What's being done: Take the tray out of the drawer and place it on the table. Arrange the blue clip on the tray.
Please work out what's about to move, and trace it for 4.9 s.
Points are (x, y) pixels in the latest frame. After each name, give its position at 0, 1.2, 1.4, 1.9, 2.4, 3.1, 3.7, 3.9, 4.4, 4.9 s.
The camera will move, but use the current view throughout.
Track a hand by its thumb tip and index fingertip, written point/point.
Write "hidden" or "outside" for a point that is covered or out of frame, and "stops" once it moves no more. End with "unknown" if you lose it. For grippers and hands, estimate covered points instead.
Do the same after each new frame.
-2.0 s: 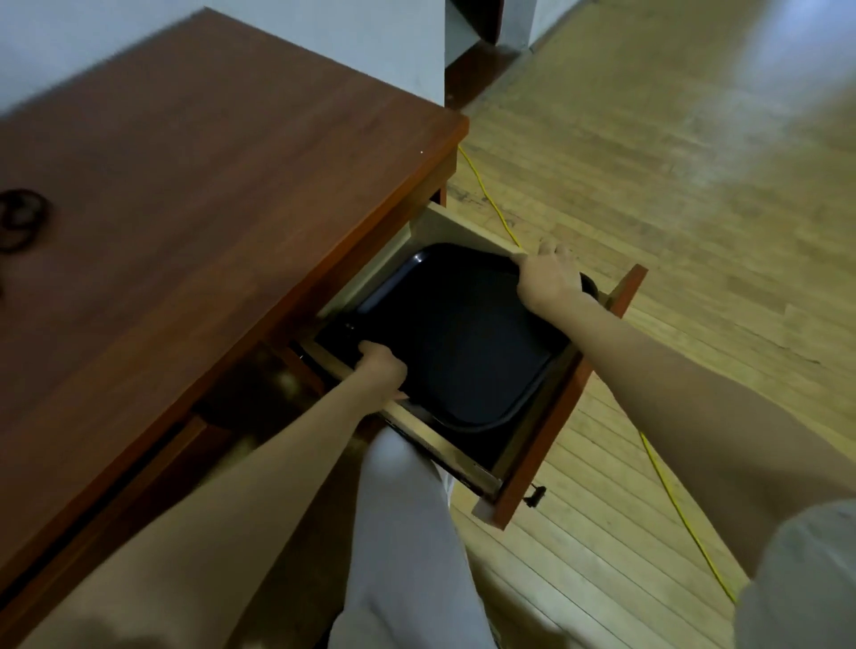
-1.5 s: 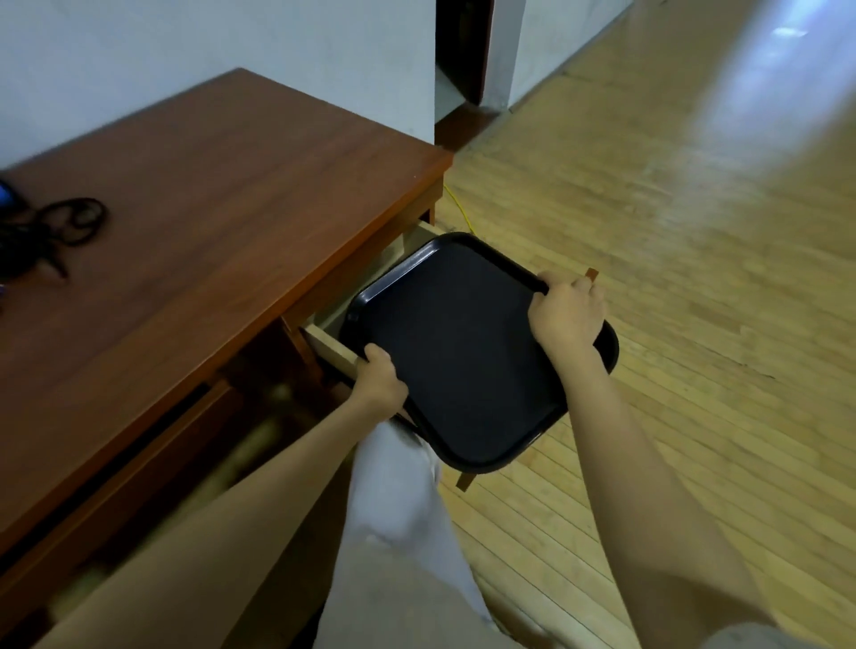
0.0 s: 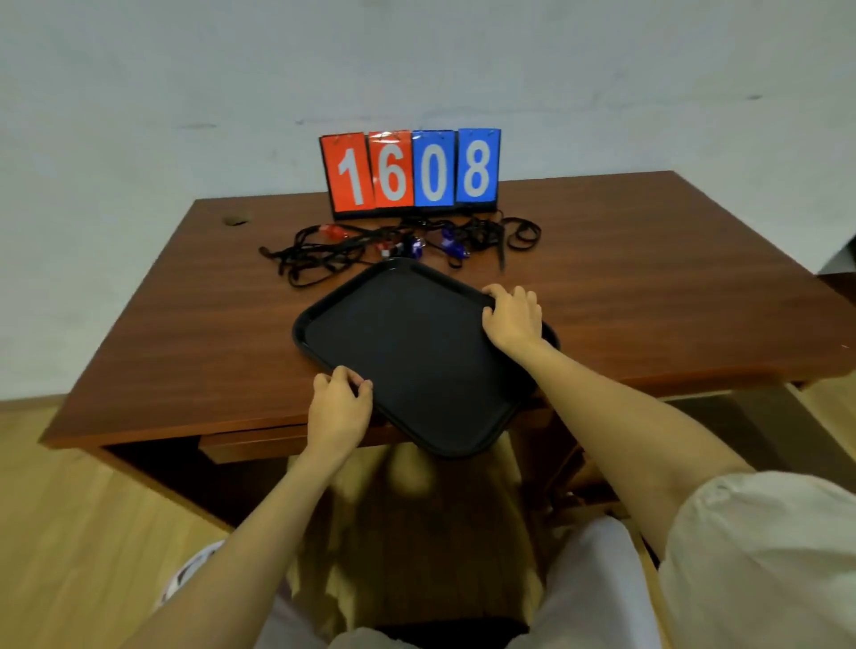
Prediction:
black plastic tray: (423, 355) (426, 325) stops
blue whistle-shaped clip: (416, 248) (416, 248) (416, 248) (416, 248) (416, 248) (424, 241) (400, 212) (374, 251) (347, 295) (345, 284)
blue whistle-shaped clip: (456, 250) (456, 250) (456, 250) (456, 250) (452, 248) (448, 246) (454, 207) (440, 239) (410, 279) (391, 279)
left hand: (365, 377)/(360, 381) (369, 342)/(355, 323) (365, 337)/(352, 320) (374, 328)/(356, 312) (392, 251)/(387, 240) (429, 242)/(413, 233) (409, 214)/(397, 207) (383, 249)/(371, 231) (355, 293)/(344, 273) (340, 295)/(349, 280)
right hand: (489, 304)/(490, 290) (463, 329)/(471, 308) (457, 325)/(467, 305) (462, 316)/(467, 302) (437, 236)/(440, 222) (456, 243)/(454, 239) (447, 207)/(453, 193) (432, 235)/(432, 217) (408, 282)/(410, 264) (387, 285)/(392, 274)

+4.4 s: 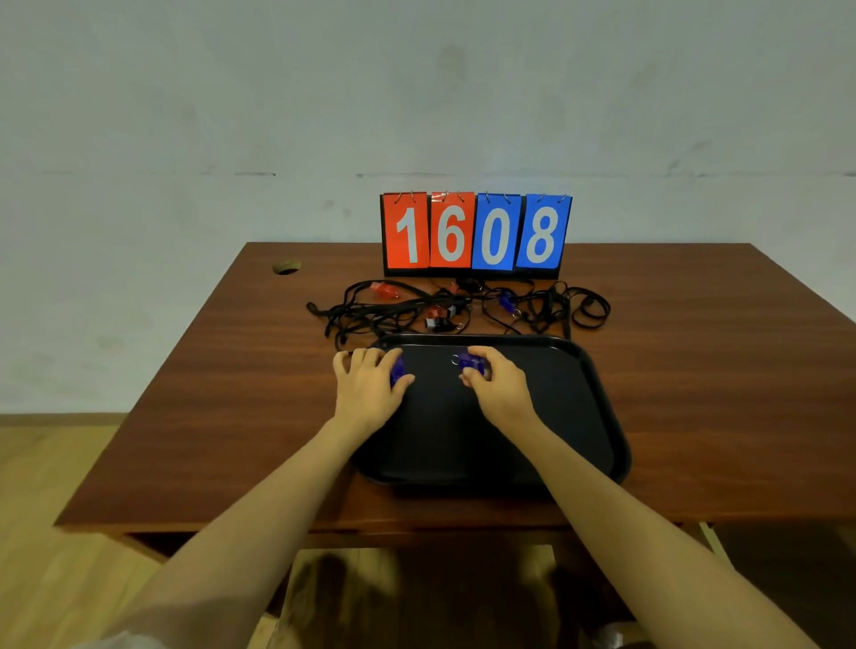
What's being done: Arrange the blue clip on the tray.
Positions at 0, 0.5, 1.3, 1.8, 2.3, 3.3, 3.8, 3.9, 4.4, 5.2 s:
blue whistle-shaped clip: (397, 369) (394, 354) (392, 348) (392, 350) hidden hidden (388, 350) stops
blue whistle-shaped clip: (471, 363) (448, 360) (405, 352) (409, 352) (411, 351) hidden hidden hidden hidden (410, 352)
blue whistle-shaped clip: (508, 302) (508, 302) (508, 302) (508, 302) (508, 302) (508, 302) (497, 305) (501, 304) (521, 291) (460, 354)
black whistle-shaped clip: (437, 324) (437, 324) (437, 324) (437, 324) (437, 324) (437, 324) (447, 322) (448, 324) (451, 305) (409, 361)
left hand: (408, 372)/(396, 346) (390, 371)/(401, 353) (382, 360)/(393, 346) (385, 362)/(392, 346) (388, 359)/(393, 339) (437, 322)/(440, 308) (440, 321)/(439, 310) (443, 323)/(441, 313) (457, 308)/(451, 282) (414, 368)/(408, 341)
right hand: (470, 368)/(471, 345) (445, 367)/(451, 355) (410, 363)/(412, 353) (407, 364)/(413, 346) (411, 363)/(420, 337) (504, 304)/(515, 292) (497, 310)/(508, 292) (500, 306)/(512, 290) (518, 300)/(522, 288) (461, 360)/(455, 340)

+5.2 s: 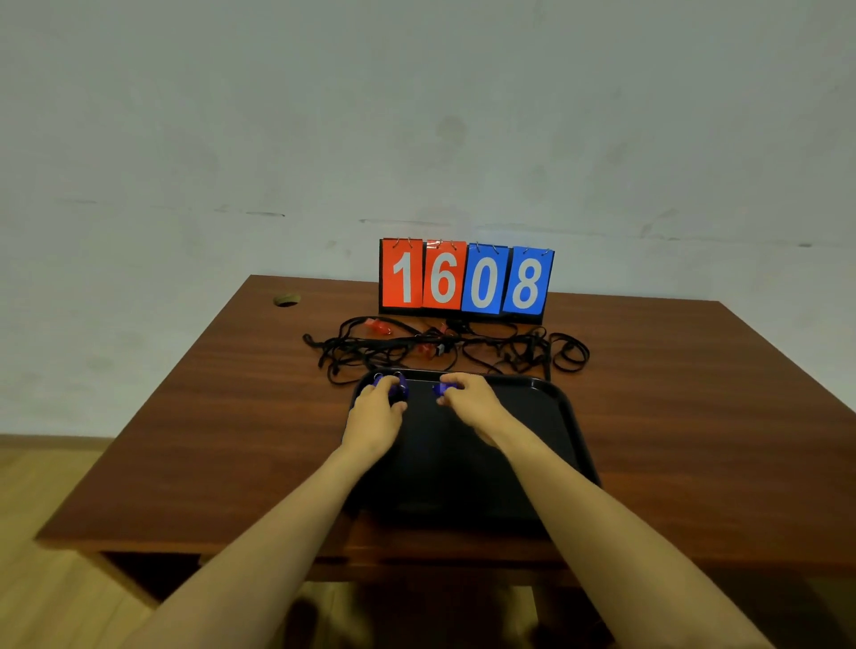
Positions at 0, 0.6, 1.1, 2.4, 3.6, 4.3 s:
blue whistle-shaped clip: (445, 389) (428, 384) (418, 391) (418, 391) (419, 384) (419, 384)
black whistle-shaped clip: (397, 393) (383, 400) (387, 406) (396, 406) (459, 391) (441, 392)
left hand: (402, 400)/(397, 375) (388, 404)/(383, 384) (392, 410)/(386, 391) (400, 408)/(393, 391) (422, 395)/(426, 371) (413, 389)/(419, 365)
right hand: (446, 395)/(442, 375) (426, 392)/(429, 375) (421, 402)/(419, 383) (414, 401)/(408, 374) (452, 402)/(454, 371) (448, 386)/(445, 355)

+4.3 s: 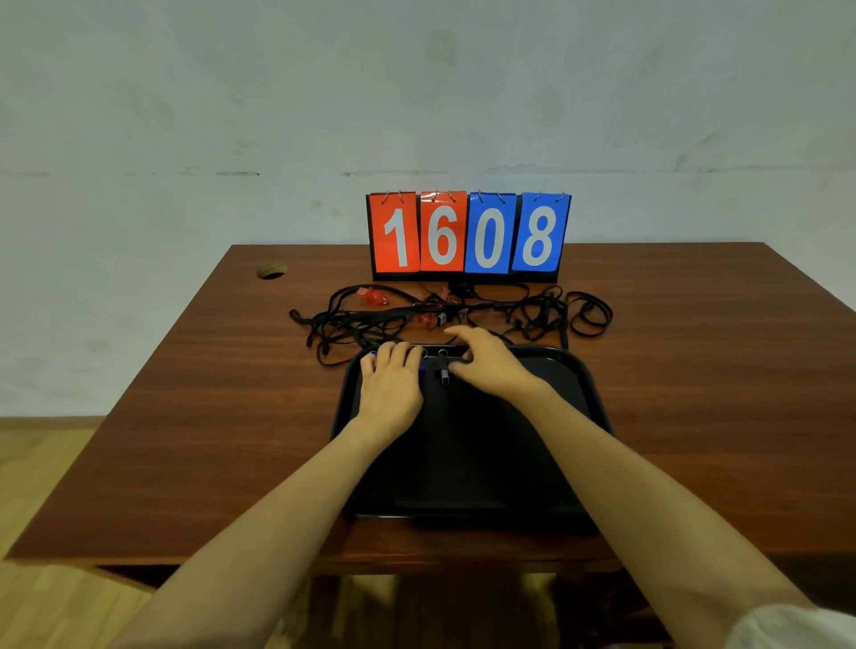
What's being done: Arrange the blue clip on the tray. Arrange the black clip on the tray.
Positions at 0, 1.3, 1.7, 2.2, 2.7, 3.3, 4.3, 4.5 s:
red whistle-shaped clip: (444, 293) hidden (433, 298) (439, 307) (458, 300) hidden (464, 311) (464, 311)
left hand: (410, 370)/(416, 341) (424, 316)/(428, 299) (411, 315)/(415, 305) (399, 322)/(415, 301) (419, 328)/(414, 307) (419, 322)/(421, 309) (439, 322)/(432, 310) (435, 323)/(438, 315)
right hand: (450, 364)/(445, 328) (436, 297)/(433, 289) (425, 306)/(432, 285) (439, 316)/(437, 295) (448, 304)/(447, 286) (462, 313)/(448, 301) (457, 300)/(464, 291) (461, 298)/(467, 287)

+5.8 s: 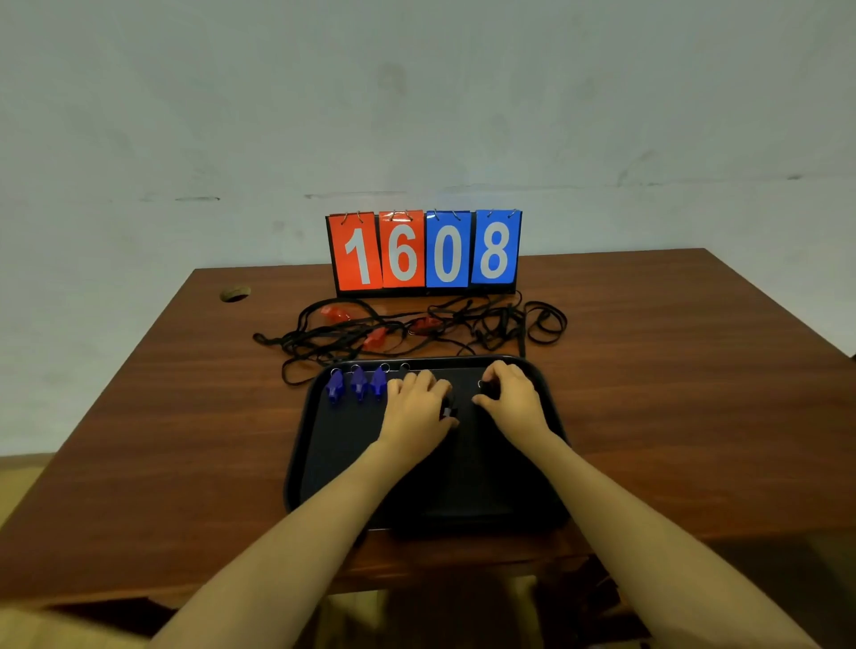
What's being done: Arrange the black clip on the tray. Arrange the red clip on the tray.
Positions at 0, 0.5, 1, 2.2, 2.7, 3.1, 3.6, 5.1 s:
black whistle-shaped clip: (447, 407) (434, 394) (426, 385) stops
black whistle-shaped clip: (490, 388) (499, 387) (484, 379) (451, 384) stops
red whistle-shaped clip: (374, 337) (374, 337) (374, 337) (374, 337) (374, 337) (374, 337) (380, 334) (410, 379)
red whistle-shaped clip: (425, 325) (425, 325) (425, 325) (425, 325) (425, 325) (425, 325) (419, 326) (477, 375)
left hand: (456, 413)/(450, 382) (436, 394)/(435, 366) (428, 383)/(428, 362) (399, 387)/(402, 365) (403, 388)/(401, 365) (357, 365)/(364, 347) (371, 338)/(374, 322) (418, 385)/(412, 368)
right hand: (474, 397)/(486, 386) (485, 389)/(493, 376) (479, 383)/(484, 359) (442, 392)/(443, 371) (441, 394)/(443, 369) (430, 317)/(427, 313) (426, 323)/(427, 312) (471, 382)/(482, 378)

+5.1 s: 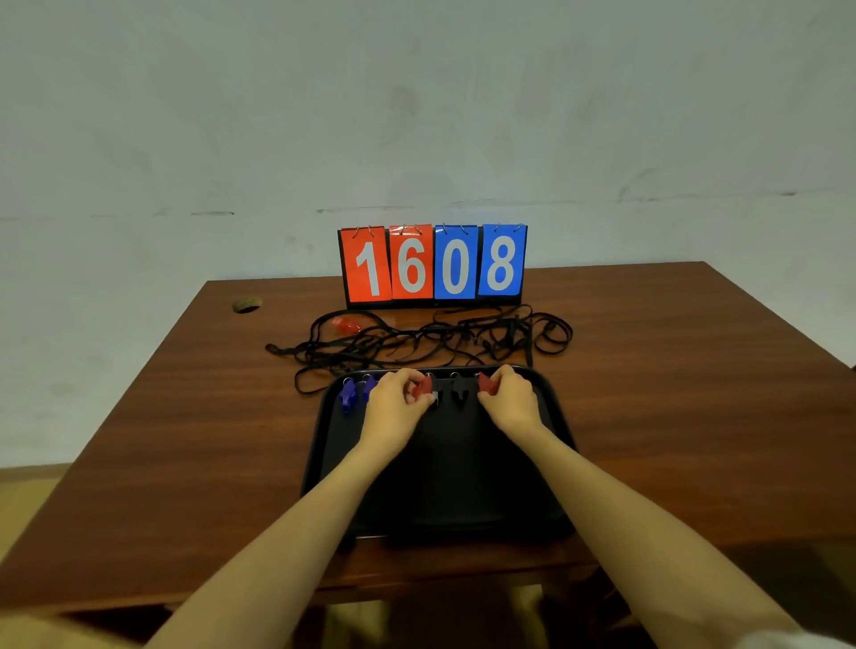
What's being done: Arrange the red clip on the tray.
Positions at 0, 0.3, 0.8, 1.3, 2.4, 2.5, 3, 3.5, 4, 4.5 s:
red whistle-shaped clip: (423, 388) (421, 392) (438, 391) (488, 398) (504, 386) (505, 385) (499, 382) (507, 386) stops
red whistle-shaped clip: (346, 325) (346, 325) (346, 325) (346, 325) (346, 325) (346, 325) (346, 325) (346, 325) (350, 314) (464, 342)
left hand: (431, 394)/(425, 377) (433, 403)/(424, 384) (452, 402)/(443, 379) (481, 384)/(480, 379) (464, 419)/(474, 379) (463, 416)/(475, 377) (455, 404)/(467, 366) (333, 345)/(327, 339) (330, 346)/(329, 341) (449, 348)/(450, 345)
right hand: (481, 391)/(491, 387) (473, 389)/(488, 389) (481, 375)/(493, 362) (476, 418)/(478, 387) (501, 398)/(507, 375) (500, 399)/(506, 373) (489, 380)/(494, 365) (359, 325)/(356, 315) (354, 316)/(346, 302) (456, 335)/(457, 330)

